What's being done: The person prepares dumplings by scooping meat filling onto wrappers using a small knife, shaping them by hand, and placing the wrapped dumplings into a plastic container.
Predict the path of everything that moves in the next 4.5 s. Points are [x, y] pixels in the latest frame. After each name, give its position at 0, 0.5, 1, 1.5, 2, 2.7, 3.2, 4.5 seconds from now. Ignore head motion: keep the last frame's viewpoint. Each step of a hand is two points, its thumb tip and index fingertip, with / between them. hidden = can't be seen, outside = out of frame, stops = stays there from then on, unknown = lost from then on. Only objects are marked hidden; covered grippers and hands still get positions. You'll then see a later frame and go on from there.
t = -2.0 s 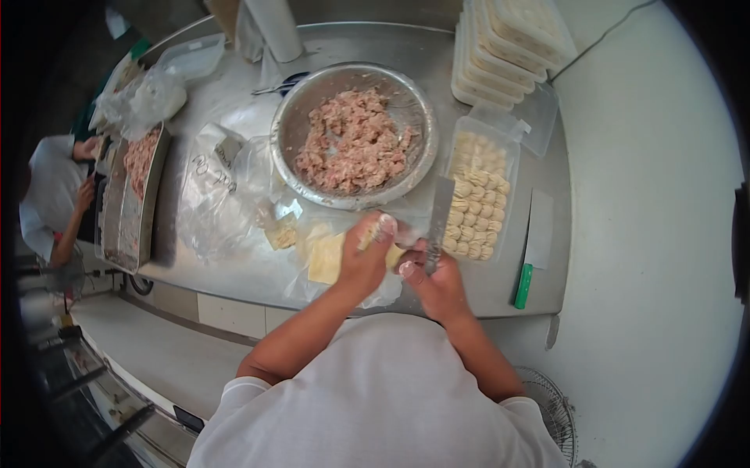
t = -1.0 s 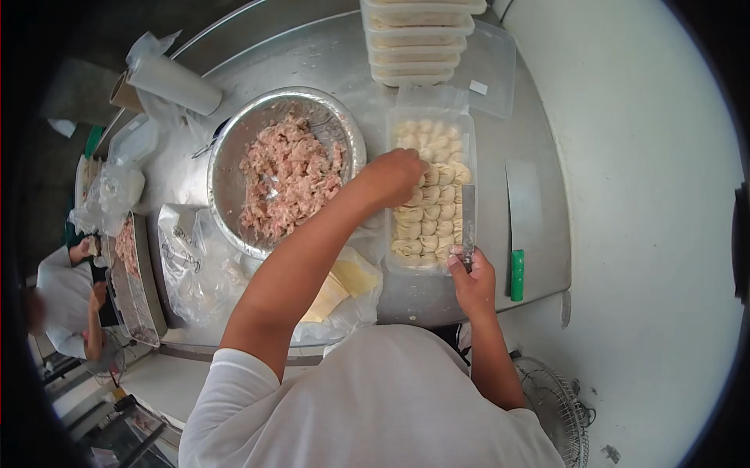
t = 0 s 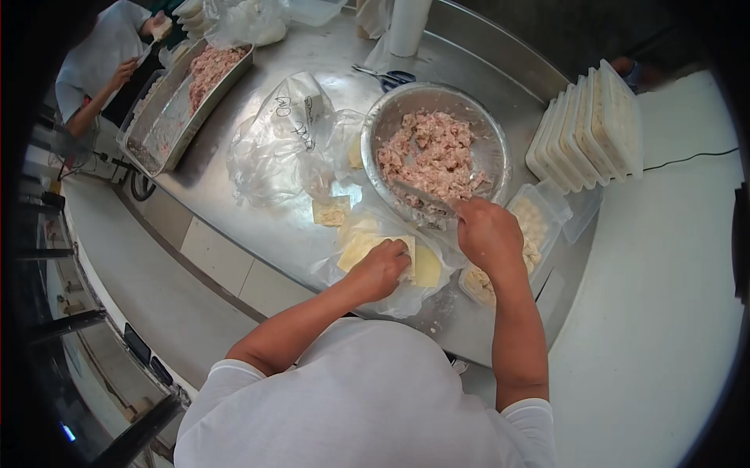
small steel knife: [427, 198] [421, 171] [413, 179] [410, 172] [436, 221] [402, 228] [410, 232] [558, 298]
yellow dumpling wrapper: [401, 255] [401, 255] [401, 255] [400, 251] [400, 253] [365, 200] [371, 205] [527, 285]
left hand: [396, 278]/[405, 265] [392, 276]/[402, 265] [392, 275]/[403, 263] [403, 280]/[406, 267] [401, 275]/[407, 265] [347, 175]/[371, 174] [353, 176]/[378, 178] [514, 286]/[540, 291]
right hand: [466, 219]/[457, 213] [453, 188]/[448, 184] [447, 195]/[436, 187] [441, 187]/[431, 178] [435, 248]/[440, 230] [431, 260]/[423, 241] [448, 267]/[440, 247] [532, 296]/[529, 288]

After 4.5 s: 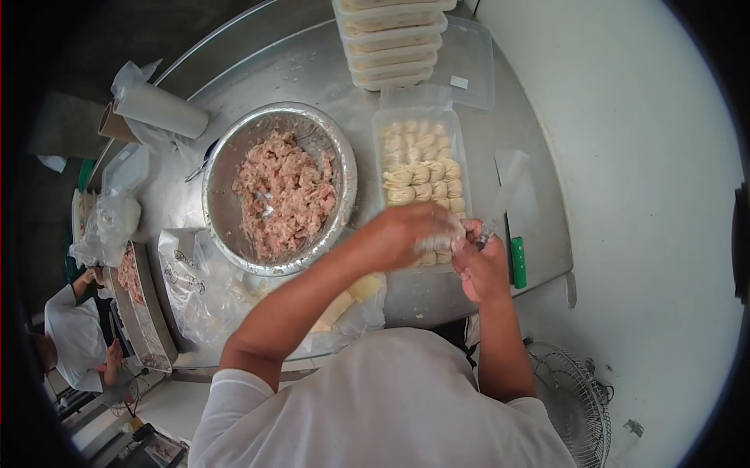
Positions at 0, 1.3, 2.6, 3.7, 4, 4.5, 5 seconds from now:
small steel knife: [498, 208] [369, 225] [287, 242] [298, 293] [302, 298] [317, 291] [272, 306]
yellow dumpling wrapper: hidden hidden [298, 314] [299, 318] [305, 323] [235, 330] [240, 318]
left hand: [428, 247]/[458, 231] [340, 302]/[330, 283] [300, 323]/[300, 315] [303, 328]/[298, 322] [318, 332]/[315, 325] [211, 338]/[215, 313] [218, 315]/[223, 294]
right hand: [457, 240]/[453, 227] [366, 266]/[346, 272] [313, 235]/[310, 233] [315, 323]/[309, 302] [326, 328]/[316, 304] [339, 313]/[330, 293] [315, 305]/[296, 302]

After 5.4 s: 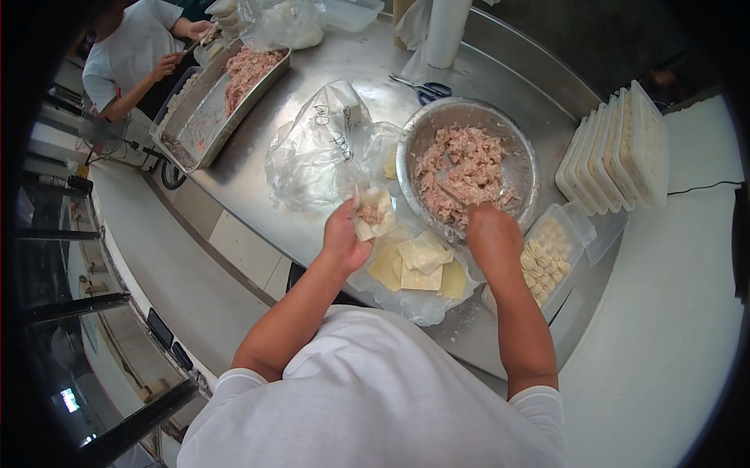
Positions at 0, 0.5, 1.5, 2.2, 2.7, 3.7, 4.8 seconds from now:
small steel knife: [454, 197] [464, 207] [448, 207] [444, 250] [453, 269] [554, 300] [561, 312]
yellow dumpling wrapper: [374, 214] [388, 220] [394, 228] [403, 227] [417, 241] [515, 294] [563, 266]
left hand: [353, 194]/[374, 189] [372, 200]/[389, 198] [377, 206]/[394, 205] [385, 201]/[413, 203] [406, 224]/[420, 214] [521, 298]/[529, 287] [538, 272]/[561, 264]
right hand: [481, 222]/[478, 221] [495, 234]/[490, 230] [476, 225]/[470, 217] [480, 284]/[474, 272] [494, 302]/[493, 291] [516, 304]/[514, 294] [539, 314]/[539, 313]

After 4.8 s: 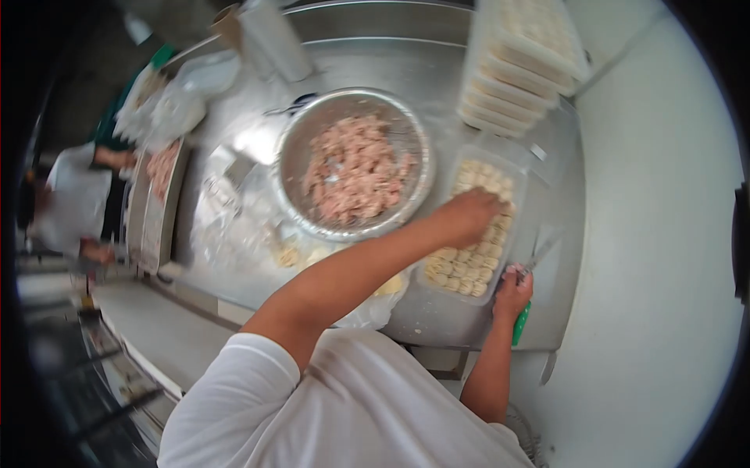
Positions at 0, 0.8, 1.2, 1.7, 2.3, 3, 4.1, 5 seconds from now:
small steel knife: [537, 255] [350, 224] [348, 221] [345, 223] [328, 241] [333, 247] [322, 250] [478, 246]
yellow dumpling wrapper: hidden [345, 258] [309, 261] [276, 258] [293, 252] [286, 241] [279, 248] [416, 265]
left hand: [473, 228]/[498, 207] [347, 281]/[346, 267] [301, 268]/[305, 264] [259, 259]/[269, 245] [276, 246]/[288, 231] [270, 237]/[275, 218] [248, 245]/[269, 221] [428, 255]/[433, 236]
right hand: [510, 267]/[512, 266] [387, 224]/[375, 219] [386, 224]/[370, 218] [383, 219]/[366, 213] [369, 253]/[350, 244] [384, 265]/[361, 248] [379, 271]/[365, 259] [420, 281]/[414, 263]

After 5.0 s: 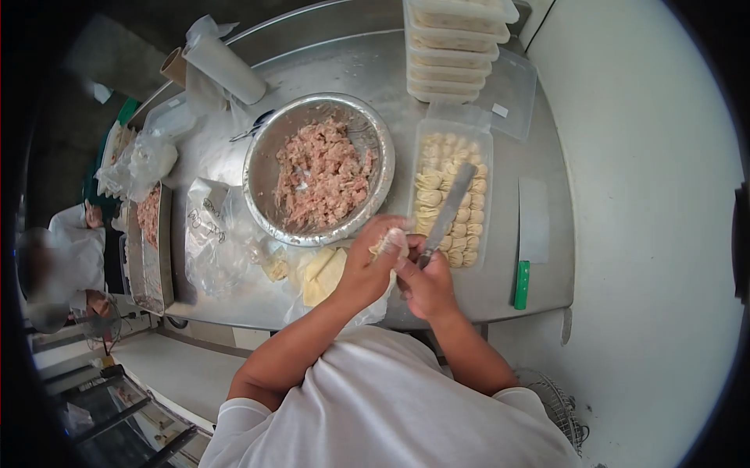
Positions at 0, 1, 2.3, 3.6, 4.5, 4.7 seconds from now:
small steel knife: [448, 213] [515, 192] [522, 203] hidden [304, 237] [312, 221]
yellow dumpling wrapper: [388, 245] [457, 168] hidden hidden hidden hidden
wrapped dumpling: hidden hidden [444, 175] [275, 230] stops
left hand: [397, 232]/[400, 213] [436, 184]/[456, 167] [442, 177]/[454, 156] [265, 233]/[265, 210] [263, 235]/[270, 222] [267, 232]/[270, 215]
right hand: [395, 260]/[389, 245] [482, 222]/[485, 215] [506, 224]/[503, 234] [501, 220]/[501, 227] [337, 259]/[338, 253] [340, 247]/[340, 242]

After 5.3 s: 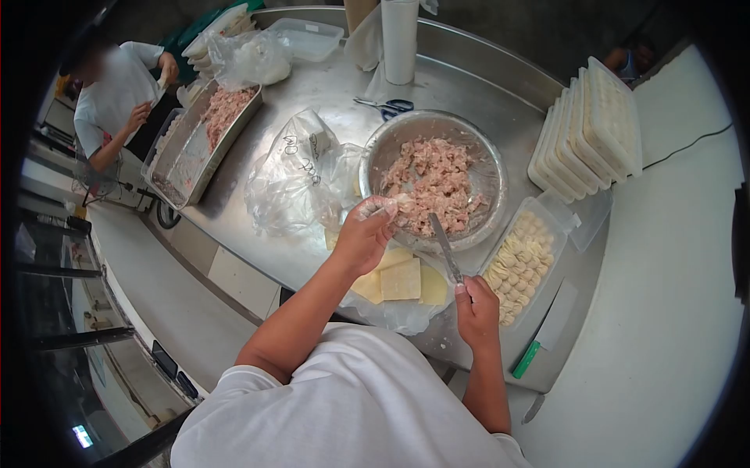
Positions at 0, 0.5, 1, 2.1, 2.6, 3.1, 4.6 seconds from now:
small steel knife: [445, 248] [423, 245] [444, 233] [439, 218] [431, 239] [452, 235] [467, 254]
wrapped dumpling: [395, 211] [396, 217] [385, 214] [346, 236] hidden hidden hidden
folded yellow wrapper strip: [395, 256] [395, 256] [395, 256] [395, 256] [399, 257] [352, 235] [375, 237]
left hand: [396, 207]/[393, 201] [390, 207]/[394, 199] [375, 212]/[376, 203] [340, 238]/[344, 224] [393, 264]/[401, 248] [334, 224]/[351, 216] [382, 242]/[387, 224]
right hand: [460, 286]/[459, 282] [445, 282]/[444, 274] [463, 264]/[463, 258] [475, 238]/[467, 227] [464, 246]/[457, 241] [476, 251]/[472, 239] [481, 273]/[482, 260]

